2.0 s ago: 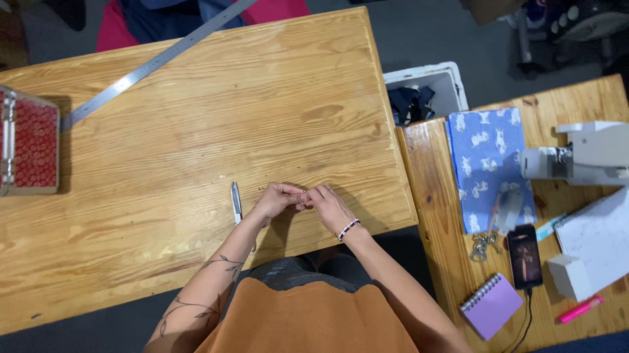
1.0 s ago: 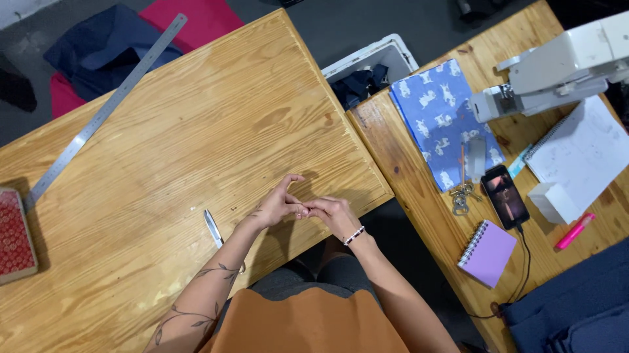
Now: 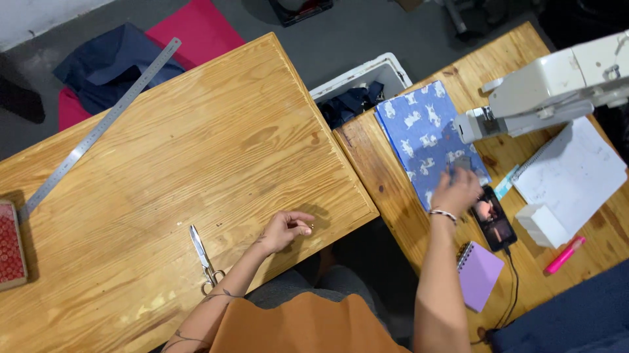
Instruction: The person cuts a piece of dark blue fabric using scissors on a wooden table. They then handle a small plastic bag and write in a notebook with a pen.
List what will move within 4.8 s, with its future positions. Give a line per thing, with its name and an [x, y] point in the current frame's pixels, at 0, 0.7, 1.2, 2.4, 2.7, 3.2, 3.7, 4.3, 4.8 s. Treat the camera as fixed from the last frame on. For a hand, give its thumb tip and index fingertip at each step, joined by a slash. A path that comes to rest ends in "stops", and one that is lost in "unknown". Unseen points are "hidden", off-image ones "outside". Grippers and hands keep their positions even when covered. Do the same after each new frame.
small translucent plastic case: [460, 167] [336, 177] [309, 183] [296, 177] [298, 177] [298, 178] [293, 181] [291, 189] [303, 174]
tiny metal piece: [313, 227] [322, 184] [322, 190] [291, 167] [300, 172] hidden hidden hidden hidden
left hand: [313, 233]/[317, 220] [322, 184]/[323, 184] [328, 192]/[324, 185] [300, 169]/[295, 167] [304, 176]/[296, 172] [308, 181]/[302, 174] [308, 185]/[296, 176] [272, 184]/[269, 163] [304, 170]/[313, 156]
right hand: [442, 174]/[455, 168] [328, 190]/[331, 169] [316, 173]/[308, 168] [316, 189]/[316, 175] [324, 183]/[316, 167] [320, 190]/[317, 172] [319, 195]/[316, 179] [321, 205]/[307, 180] [326, 204]/[325, 162]

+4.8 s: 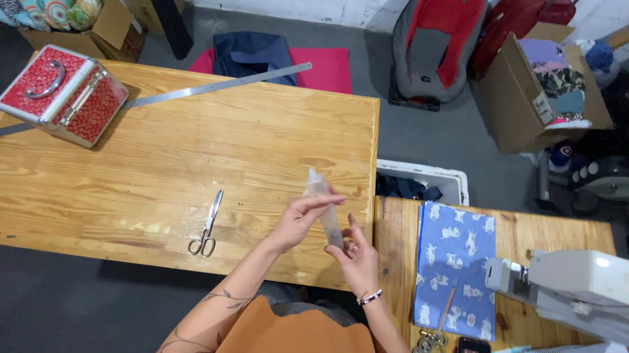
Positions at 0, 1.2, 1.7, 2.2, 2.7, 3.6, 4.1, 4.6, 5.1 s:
silver metal scissors: [208, 227] [221, 213] [345, 221] [434, 239] [438, 259] stops
small translucent plastic case: [326, 209] [474, 252] [479, 257] stops
orange ballpoint pen: [448, 304] [448, 304] [448, 304] [448, 304] [452, 294] outside outside outside outside
left hand: [329, 205]/[343, 199] [222, 224]/[214, 215] [342, 233]/[341, 218] [333, 253]/[335, 241] [325, 253]/[328, 242] [311, 276]/[317, 269] [408, 333]/[413, 326] [531, 340]/[515, 325] outside
right hand: [326, 248]/[349, 215] [426, 257]/[439, 250] [331, 243]/[339, 226] [424, 248]/[432, 244] [438, 307]/[452, 299] outside outside outside outside

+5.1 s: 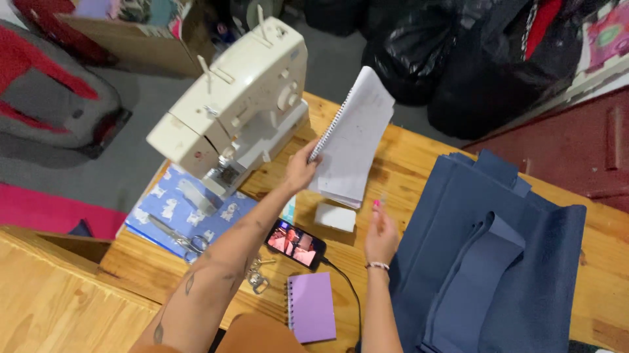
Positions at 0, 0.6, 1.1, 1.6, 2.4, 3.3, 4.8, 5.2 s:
orange ballpoint pen: [380, 209] outside hidden hidden hidden hidden hidden hidden
large white spiral notebook: [352, 139] [66, 341] outside outside outside outside outside outside
left hand: [321, 155]/[321, 138] outside outside outside outside outside outside outside
right hand: [374, 214]/[374, 207] outside outside outside outside outside outside outside

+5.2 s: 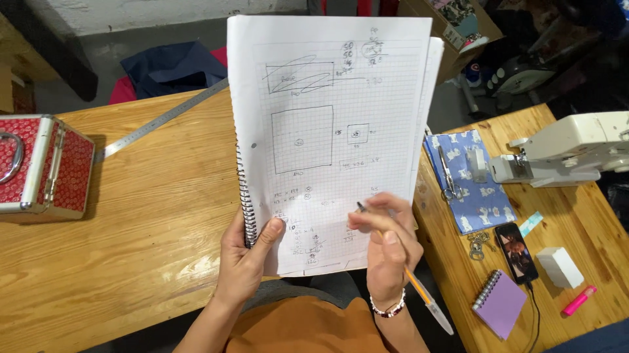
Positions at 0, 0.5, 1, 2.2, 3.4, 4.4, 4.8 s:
orange ballpoint pen: [410, 275] [393, 256] [399, 249] [405, 250] [393, 257] [376, 256] [396, 260]
left hand: [277, 222]/[274, 224] [274, 227]/[270, 234] [274, 228]/[266, 239] [274, 222]/[265, 236] [274, 223]/[275, 220] [274, 222]/[276, 216] [273, 222]/[272, 223]
right hand: [389, 233]/[354, 217] [343, 217]/[352, 220] [345, 213]/[353, 214] [352, 212]/[357, 214] [340, 217]/[344, 220] [329, 219]/[334, 225] [354, 219]/[357, 224]

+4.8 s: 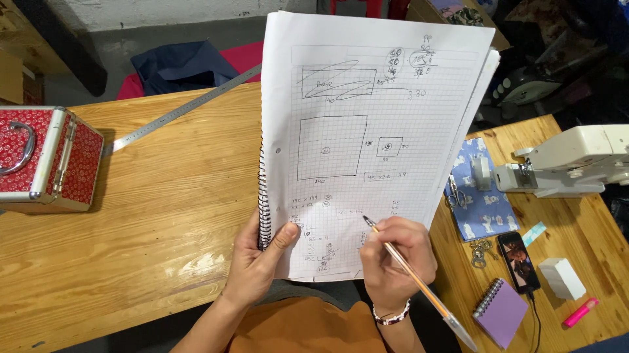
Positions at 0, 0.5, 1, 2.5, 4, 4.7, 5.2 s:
orange ballpoint pen: [419, 281] [420, 277] [406, 278] [408, 278] [415, 282] [424, 279] [422, 280]
right hand: [376, 233]/[379, 238] [379, 226]/[385, 232] [360, 232]/[365, 237] [353, 235]/[358, 240] [363, 237]/[365, 240] [367, 235]/[372, 236] [364, 235]/[370, 238]

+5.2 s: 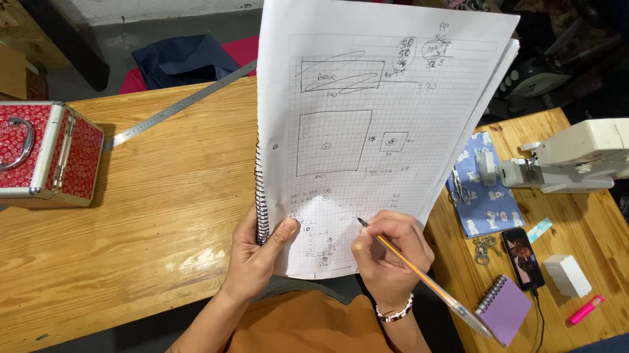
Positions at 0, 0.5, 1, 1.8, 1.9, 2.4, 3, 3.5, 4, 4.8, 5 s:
orange ballpoint pen: [424, 277] [426, 276] [432, 277] [441, 272] [438, 277] [420, 278] [417, 285] [436, 271] [431, 272] [432, 274] [443, 267]
left hand: [292, 222]/[282, 231] [290, 224]/[285, 229] [291, 224]/[279, 237] [290, 223]/[282, 230] [289, 223]/[287, 219] [289, 223]/[279, 231] [287, 223]/[283, 221] [289, 225]/[279, 234] [290, 226]/[280, 236] [291, 226]/[285, 231] [288, 223]/[284, 223]
right hand: [364, 229]/[370, 232] [366, 229]/[373, 231] [372, 229]/[380, 231] [383, 229]/[391, 232] [386, 230]/[394, 234] [371, 225]/[376, 230] [365, 235]/[366, 239] [381, 227]/[388, 229] [380, 218]/[387, 223] [383, 217]/[387, 223] [387, 218]/[396, 222]

